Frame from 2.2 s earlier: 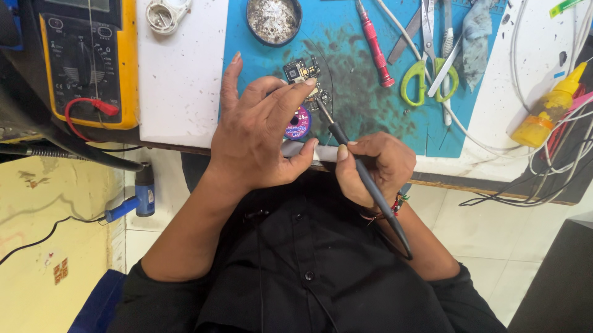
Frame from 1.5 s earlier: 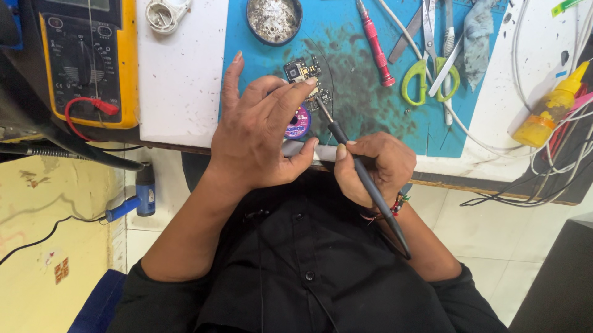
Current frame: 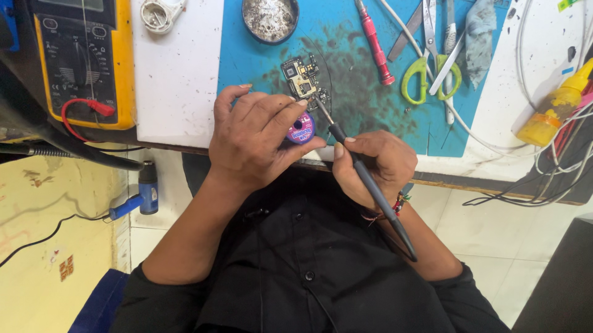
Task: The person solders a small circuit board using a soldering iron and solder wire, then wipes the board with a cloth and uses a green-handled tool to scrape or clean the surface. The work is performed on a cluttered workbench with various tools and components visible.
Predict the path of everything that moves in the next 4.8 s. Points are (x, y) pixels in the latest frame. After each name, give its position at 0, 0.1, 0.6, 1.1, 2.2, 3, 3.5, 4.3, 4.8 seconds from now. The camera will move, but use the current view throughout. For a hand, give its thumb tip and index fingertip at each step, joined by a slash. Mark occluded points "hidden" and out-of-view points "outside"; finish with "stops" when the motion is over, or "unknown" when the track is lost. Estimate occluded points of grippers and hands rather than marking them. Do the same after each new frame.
left hand: (323, 144)/(302, 103) (323, 144)/(301, 103) (323, 143)/(302, 104) (323, 140)/(300, 95) (317, 132)/(292, 87) (313, 133)/(294, 91) stops

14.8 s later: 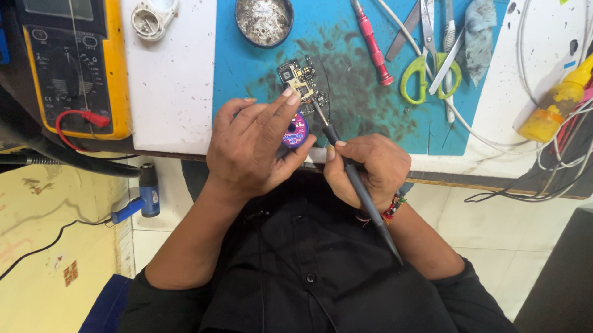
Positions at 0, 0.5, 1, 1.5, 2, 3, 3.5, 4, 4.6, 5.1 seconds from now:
soldering iron with dark grey handle: (353, 174) (353, 174) (353, 174) (357, 176) (362, 158) (343, 134) (362, 142) (373, 169) (362, 175) (359, 174)
purple spool of solder wick: (293, 130) (293, 130) (293, 130) (289, 127) (272, 117) (251, 126) (257, 113) (282, 114) (290, 120) (292, 122)
small circuit board: (301, 84) (301, 84) (301, 84) (301, 84) (301, 84) (303, 102) stops
left hand: (309, 136)/(295, 95) (309, 136)/(295, 95) (310, 136)/(296, 95) (308, 132)/(287, 94) (297, 121)/(260, 82) (276, 135)/(245, 99) (279, 128)/(243, 87) (294, 120)/(278, 89) (300, 125)/(289, 95) (302, 126)/(291, 96)
right hand: (333, 146)/(344, 146) (334, 147)/(344, 147) (334, 146)/(345, 146) (339, 147)/(350, 149) (333, 136)/(348, 119) (301, 123)/(340, 78) (334, 115)/(357, 80) (351, 138)/(364, 131) (337, 147)/(350, 143) (335, 146)/(347, 141)

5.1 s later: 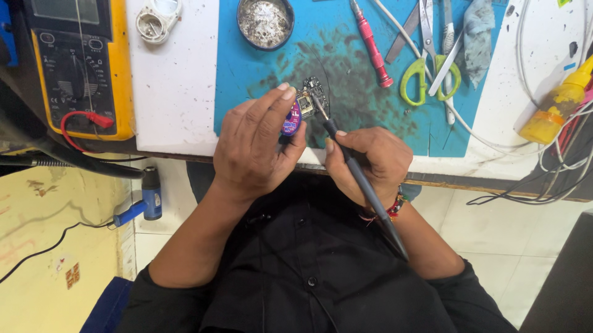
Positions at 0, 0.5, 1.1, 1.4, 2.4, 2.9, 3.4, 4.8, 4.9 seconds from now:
purple spool of solder wick: (290, 117) (292, 118) (289, 121) (288, 119) (285, 117) (286, 119) (288, 120) (296, 130) (296, 130)
left hand: (300, 122)/(289, 91) (303, 123)/(292, 91) (303, 130)/(285, 90) (302, 128)/(281, 87) (299, 128)/(278, 88) (298, 128)/(281, 91) (299, 128)/(283, 91) (307, 139)/(297, 103) (306, 139)/(298, 103)

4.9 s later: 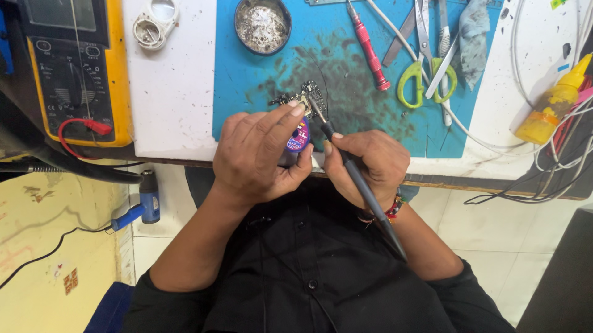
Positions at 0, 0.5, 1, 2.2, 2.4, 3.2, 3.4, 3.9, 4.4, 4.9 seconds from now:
soldering iron with dark grey handle: (353, 169) (352, 170) (352, 170) (353, 171) (355, 169) (389, 181) (402, 210) hidden hidden hidden
purple spool of solder wick: (296, 133) (297, 135) (297, 134) (297, 134) (297, 134) (238, 89) (230, 99) stops
left hand: (306, 142)/(298, 107) (307, 143)/(299, 108) (308, 143)/(300, 108) (308, 142)/(298, 107) (307, 142)/(297, 109) (264, 101)/(218, 66) (263, 133)/(231, 113) (275, 206)/(258, 163) (249, 198)/(239, 181) (237, 159)/(211, 137)
right hand: (329, 143)/(338, 139) (329, 145)/(338, 139) (330, 145)/(340, 139) (330, 144)/(339, 139) (334, 144)/(345, 140) (365, 140)/(377, 138) (356, 159)/(364, 155) unknown

